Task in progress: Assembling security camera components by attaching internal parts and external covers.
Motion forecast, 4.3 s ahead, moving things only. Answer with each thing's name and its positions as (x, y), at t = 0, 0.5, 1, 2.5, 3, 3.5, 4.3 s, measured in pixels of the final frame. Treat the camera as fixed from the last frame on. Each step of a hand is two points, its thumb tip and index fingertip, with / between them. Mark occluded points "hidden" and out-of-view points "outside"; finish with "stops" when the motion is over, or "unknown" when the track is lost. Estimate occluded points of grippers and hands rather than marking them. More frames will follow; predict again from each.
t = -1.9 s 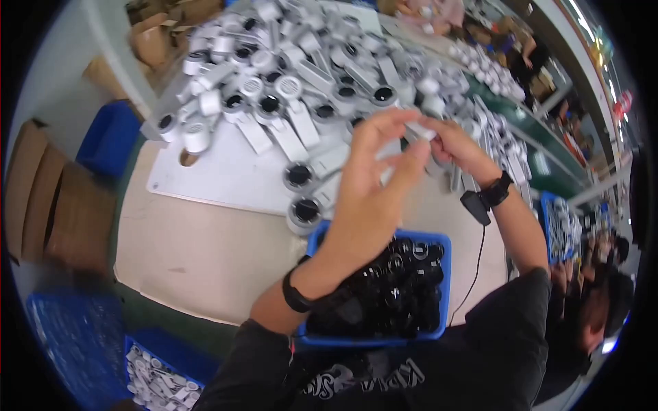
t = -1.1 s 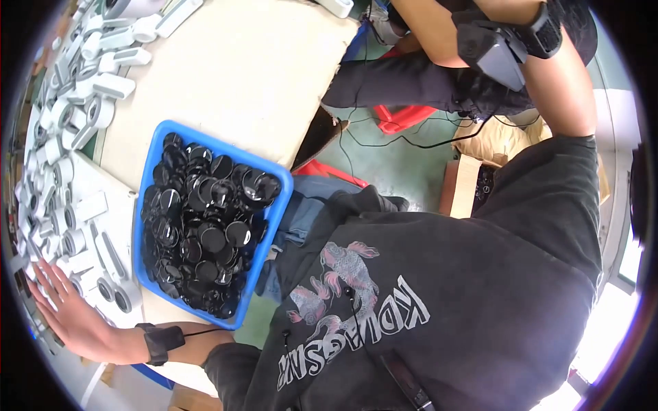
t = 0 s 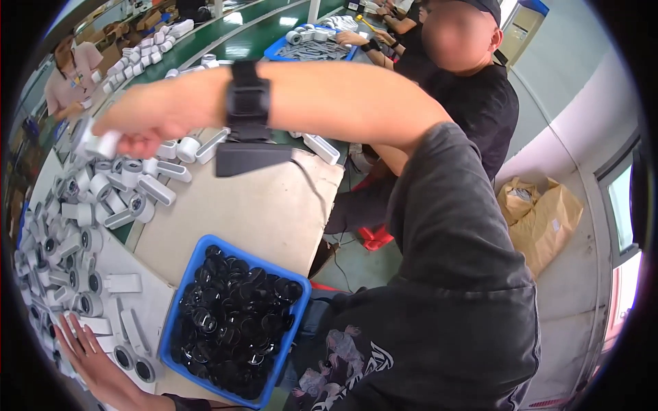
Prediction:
white handheld fan with black cover: (95, 141) (80, 182) (63, 176) hidden hidden hidden (50, 250)
left hand: (67, 354)/(58, 325) (71, 359)/(62, 329) (68, 346)/(60, 316) (74, 329)/(67, 308) (73, 333)/(66, 308) (66, 350)/(60, 320) (67, 363)/(61, 339)
right hand: (95, 135)/(108, 154) (87, 171)/(103, 179) (69, 169)/(89, 177) unknown

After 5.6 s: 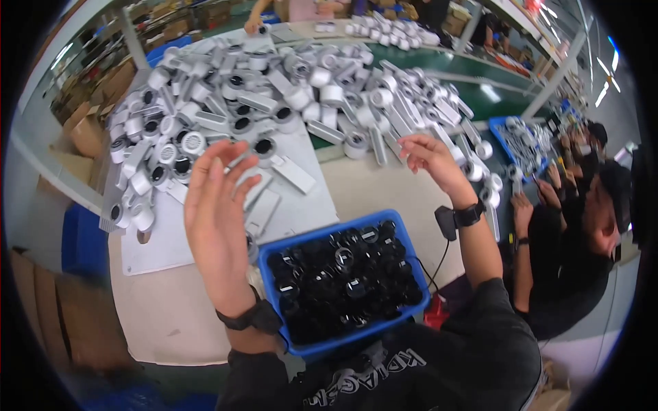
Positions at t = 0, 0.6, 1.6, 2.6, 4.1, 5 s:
white handheld fan with grey rim: (391, 139) (392, 142) (324, 195) (273, 205) (247, 206) (267, 202)
left hand: (208, 168)/(224, 144) (254, 176)/(265, 148) (324, 189)/(339, 169) (286, 185)/(289, 147) (280, 176)/(276, 152) (283, 171)/(275, 146)
right hand: (407, 145)/(398, 143) (405, 164)/(412, 160) (401, 206)/(391, 185) (361, 261)/(346, 246) unknown

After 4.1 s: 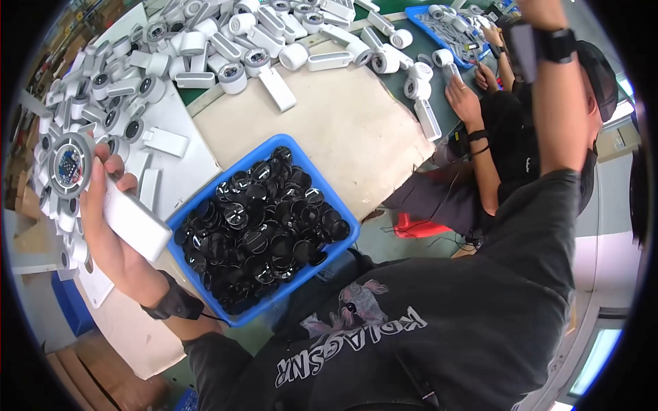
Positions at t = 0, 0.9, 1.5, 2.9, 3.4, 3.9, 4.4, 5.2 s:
white handheld fan with grey rim: (108, 200) (119, 188) (128, 188) (130, 184) (126, 191) (130, 182) (155, 174) (158, 172)
black round cover: hidden outside (163, 120) (158, 130) (154, 136) (160, 125) (196, 85) (196, 107)
left hand: (97, 166)/(99, 141) (102, 158)/(106, 132) (122, 154)/(124, 136) (131, 151)/(118, 132) (132, 142)/(129, 125) (135, 140)/(137, 124) (158, 146)/(146, 127) (161, 140)/(152, 114)

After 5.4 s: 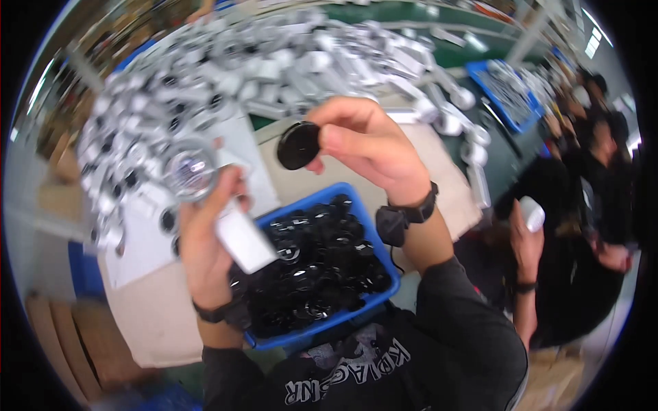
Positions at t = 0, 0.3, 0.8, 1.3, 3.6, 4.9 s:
white handheld fan with grey rim: (218, 203) (188, 208) (201, 192) (191, 194) (178, 206) (206, 199)
black round cover: (298, 145) (420, 233) (414, 304) hidden hidden hidden
left hand: (224, 178)/(215, 148) (188, 172)/(197, 155) (202, 163)/(215, 143) (194, 161)/(204, 137) (164, 171)/(183, 142) (220, 175)/(206, 139)
right hand: (335, 137)/(310, 135) (440, 231)/(427, 215) (420, 299)/(414, 299) (399, 276)/(391, 277) (487, 99)/(471, 72) (265, 129)/(246, 139)

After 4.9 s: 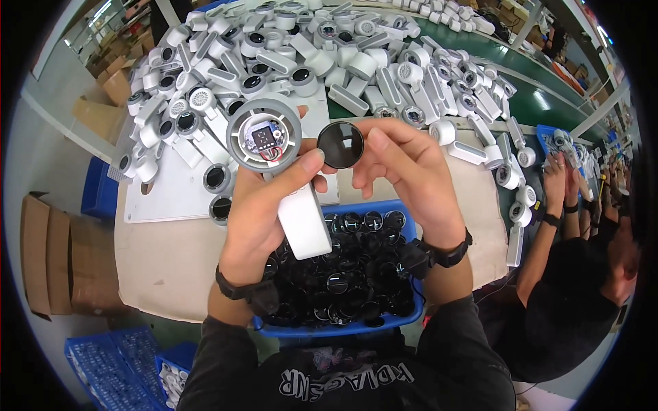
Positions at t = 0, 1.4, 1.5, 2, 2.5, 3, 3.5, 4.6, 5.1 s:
white handheld fan with grey rim: (285, 177) (294, 178) (294, 177) (319, 173) (332, 155) (332, 144) (322, 156) (333, 186) (287, 141)
black round cover: (340, 145) (350, 146) (352, 144) (350, 157) (347, 180) (355, 180) (340, 197) (337, 197) (260, 112)
left hand: (315, 159)/(301, 112) (320, 154)/(310, 119) (311, 147)/(307, 124) (272, 129)/(316, 120) (291, 151)/(301, 97) (324, 198)/(294, 95) (349, 232)/(279, 104) (330, 200)/(328, 143) (242, 114)/(241, 90)
right hand: (379, 131)/(350, 131) (372, 152)/(362, 140) (372, 148)/(363, 136) (360, 177)/(368, 152) (364, 174)/(371, 166) (367, 175)/(383, 166) (351, 189)/(374, 176) (345, 204)/(358, 130) (334, 186)/(329, 182)

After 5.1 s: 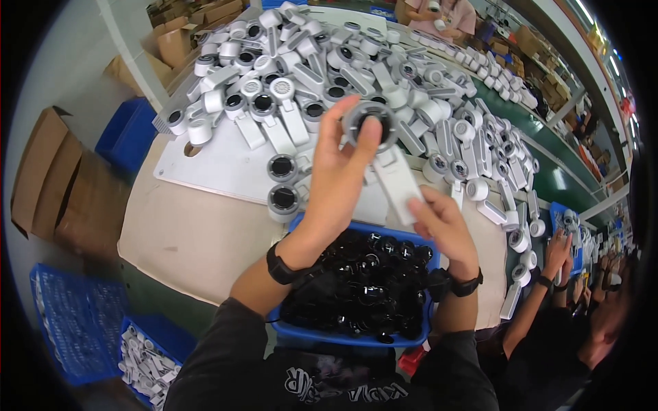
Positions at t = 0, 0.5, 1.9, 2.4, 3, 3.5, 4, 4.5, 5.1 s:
white handheld fan with grey rim: (386, 159) (398, 76) hidden hidden hidden hidden hidden hidden hidden
white handheld fan with grey rim: (497, 215) (497, 215) (497, 215) (497, 215) (499, 221) (507, 208) (382, 180) (374, 183) (405, 204)
left hand: (374, 124)/(363, 101) (386, 140)/(377, 106) (376, 139)/(384, 122) (412, 168)/(411, 145) (405, 176)/(412, 159) (448, 238)/(449, 224) (333, 110)/(383, 128) (324, 113)/(387, 145) (370, 137)/(402, 137)
right hand: (405, 208)/(395, 204) (418, 76)/(421, 93) (468, 233)/(485, 215) (468, 197)/(494, 182) (485, 193)/(488, 187) (515, 178)/(524, 169) (405, 257)/(412, 234) (388, 281)/(394, 256) (392, 272)/(393, 257)

